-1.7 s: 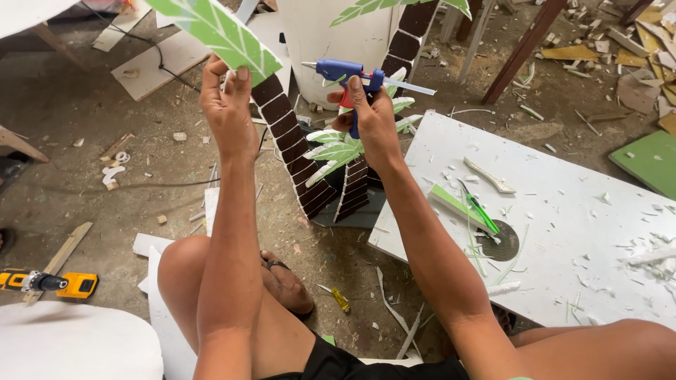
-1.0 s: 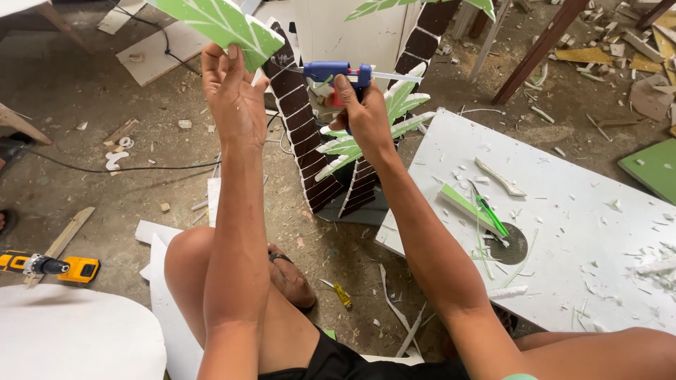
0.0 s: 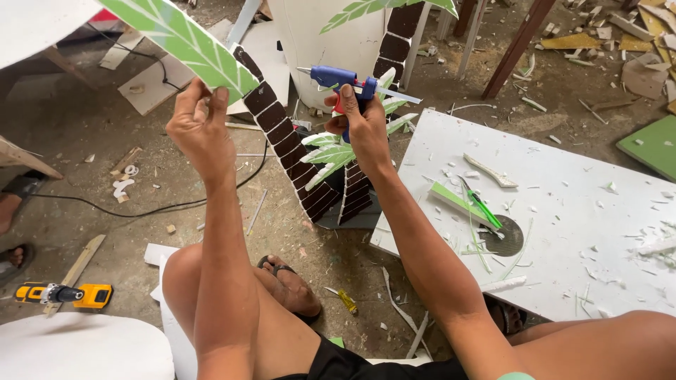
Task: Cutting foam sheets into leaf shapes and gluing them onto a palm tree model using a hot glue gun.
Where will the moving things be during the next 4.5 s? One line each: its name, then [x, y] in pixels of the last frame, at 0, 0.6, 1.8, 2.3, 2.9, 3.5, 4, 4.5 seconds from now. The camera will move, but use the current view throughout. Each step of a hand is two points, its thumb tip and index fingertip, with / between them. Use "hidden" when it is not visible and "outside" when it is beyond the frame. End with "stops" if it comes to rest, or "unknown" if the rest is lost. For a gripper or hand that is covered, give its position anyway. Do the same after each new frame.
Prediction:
blue hot glue gun: [342, 81] [344, 89] [336, 96] [324, 167] [352, 212] [349, 218] [351, 228] [352, 231]
long green foam leaf with white veins: [182, 37] [219, 46] [216, 39] [193, 40] [219, 37] [212, 38] [206, 26] [197, 17]
left hand: [226, 82]/[211, 73] [244, 88]/[191, 67] [246, 77]/[236, 73] [249, 73]/[232, 69] [262, 80]/[240, 57] [260, 80]/[233, 70] [247, 70]/[228, 62] [247, 64]/[230, 54]
right hand: [348, 87]/[342, 91] [349, 98]/[343, 94] [344, 100]/[337, 104] [328, 169]/[331, 170] [357, 221]/[370, 222] [353, 226]/[356, 224] [358, 236]/[363, 234] [354, 239]/[360, 237]

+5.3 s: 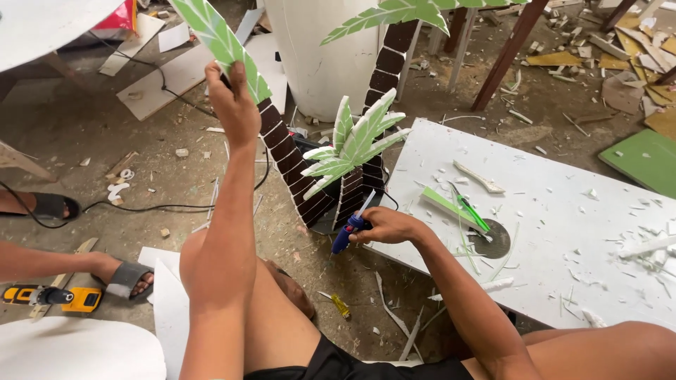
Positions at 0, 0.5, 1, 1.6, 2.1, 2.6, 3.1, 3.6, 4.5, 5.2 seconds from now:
blue hot glue gun: [349, 231] [346, 229] [341, 233] [403, 197] [412, 198] [412, 197] [411, 202] stops
long green foam leaf with white veins: [214, 37] [201, 32] [213, 35] [212, 41] [207, 39] [220, 52] [217, 57] [215, 57] [217, 54] [228, 60]
small tapered green and white foam offcut: [448, 207] [448, 207] [448, 207] [448, 207] [448, 207] [448, 207] [448, 207] [449, 202] [464, 205] [502, 164]
left hand: [238, 62]/[239, 68] [248, 70]/[236, 73] [253, 80]/[241, 80] [281, 95]/[258, 91] [268, 82]/[256, 82] [274, 89]/[249, 88] [260, 83]/[246, 78] [264, 100]/[250, 91] [258, 93]/[244, 93] [252, 97]/[245, 82]
right hand: [354, 238]/[363, 239] [354, 233]/[358, 232] [342, 241]/[346, 233] [403, 188]/[407, 199] [419, 199]/[423, 215] [417, 201]/[424, 205] [420, 208]/[424, 213] [458, 217]/[465, 205] [477, 223]/[488, 211] [508, 189]/[519, 174]

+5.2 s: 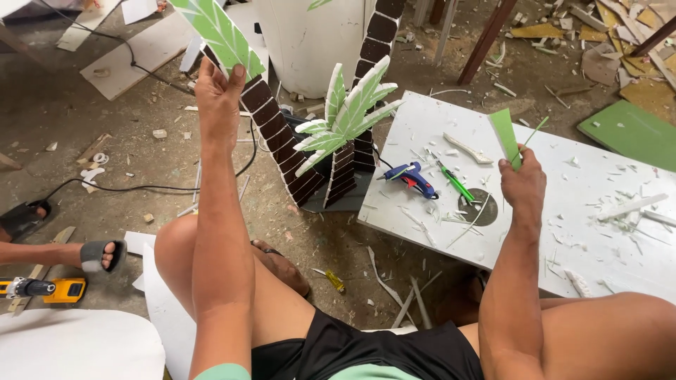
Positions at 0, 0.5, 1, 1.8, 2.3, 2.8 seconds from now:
long green foam leaf with white veins: [214, 27] [222, 28] [220, 22] [210, 18] [221, 26] [241, 54]
small tapered green and white foam offcut: [505, 136] [500, 139] [496, 142] [485, 149] [482, 154] [470, 177]
left hand: [244, 69]/[234, 52] [245, 73]/[240, 58] [253, 73]/[243, 56] [248, 71]/[238, 56] [258, 74]/[244, 55] [163, 107]/[165, 104]
right hand: [505, 163]/[516, 148] [501, 166]/[510, 150] [498, 168]/[506, 151] [491, 173]/[500, 159] [486, 174]/[495, 168] [553, 140]/[556, 161]

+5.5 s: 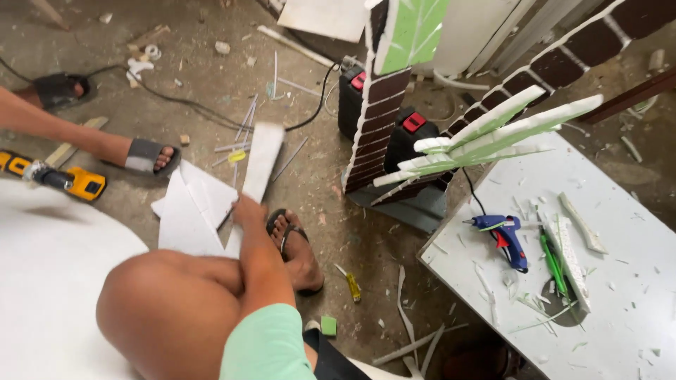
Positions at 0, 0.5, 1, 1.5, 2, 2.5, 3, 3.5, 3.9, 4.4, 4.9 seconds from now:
long white foam strip with brown back: [257, 179] [212, 108] [222, 215] stops
green-handled knife: [551, 259] [551, 259] [551, 259] [551, 259] [555, 237] [552, 232] outside outside outside outside outside
left hand: [253, 200]/[236, 193] [210, 134]/[211, 137] [386, 282]/[371, 286] outside/[647, 374] outside/[595, 360] outside/[604, 365] [629, 371]/[599, 333] outside outside [665, 372]/[630, 362] [654, 354]/[629, 336]

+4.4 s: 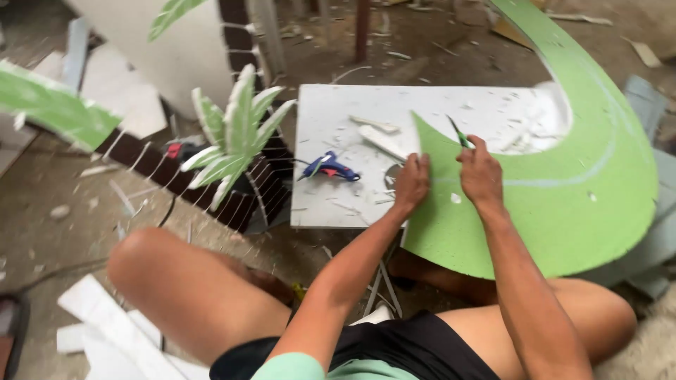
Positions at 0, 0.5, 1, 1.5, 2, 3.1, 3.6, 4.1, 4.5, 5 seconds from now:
large curved green foam sheet: [565, 195] [535, 196] [542, 189] [559, 183] [568, 184] [570, 186] [555, 189] [559, 187] [556, 180] [556, 180]
green-handled knife: [463, 138] [449, 136] [450, 137] [456, 139] [455, 143] [453, 145] [445, 194] [426, 246] [427, 282] [460, 149]
flared green foam piece with pointed corner: hidden hidden hidden hidden hidden hidden hidden hidden [405, 131] [360, 164]
left hand: [428, 156]/[426, 168] [414, 152]/[413, 156] [413, 156]/[412, 161] [417, 153]/[416, 159] [420, 153]/[417, 158] [438, 160]/[418, 153] [434, 159]/[418, 152] [431, 154]/[416, 147] [412, 111]/[397, 104] [378, 162]/[388, 140]
right hand: [467, 153]/[465, 136] [447, 147]/[446, 140] [448, 149]/[448, 139] [466, 148]/[462, 141] [467, 150]/[463, 145] [461, 153]/[458, 153] [455, 206]/[453, 198] [433, 259]/[434, 249] [450, 292]/[439, 285] [428, 170]/[442, 163]

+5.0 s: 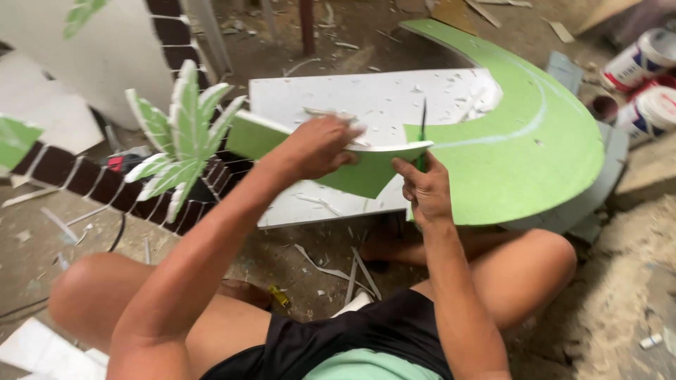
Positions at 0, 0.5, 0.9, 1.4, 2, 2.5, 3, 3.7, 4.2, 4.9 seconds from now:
green-handled knife: [423, 137] [391, 186] [318, 120] [270, 109] [249, 102] [243, 98] [237, 93] [228, 89] [224, 96] [248, 182]
flared green foam piece with pointed corner: [333, 160] [249, 151] [239, 160] [241, 165] [225, 165] [219, 162] [223, 161] [220, 155] [214, 156] [222, 156]
left hand: [351, 156]/[358, 134] [228, 125]/[232, 118] [209, 132]/[209, 113] [206, 139]/[202, 119] [200, 138]/[197, 120] [200, 139]/[177, 112] [204, 139]/[183, 111] [203, 137]/[186, 110] [198, 139]/[175, 110] [209, 136]/[191, 109]
right hand: [399, 159]/[411, 152] [386, 177]/[384, 173] [318, 141]/[316, 123] [276, 131]/[270, 117] [250, 123]/[251, 101] [248, 117]/[252, 87] [242, 114]/[250, 84] [235, 107]/[236, 85] [232, 119]/[236, 90] [258, 204]/[258, 177]

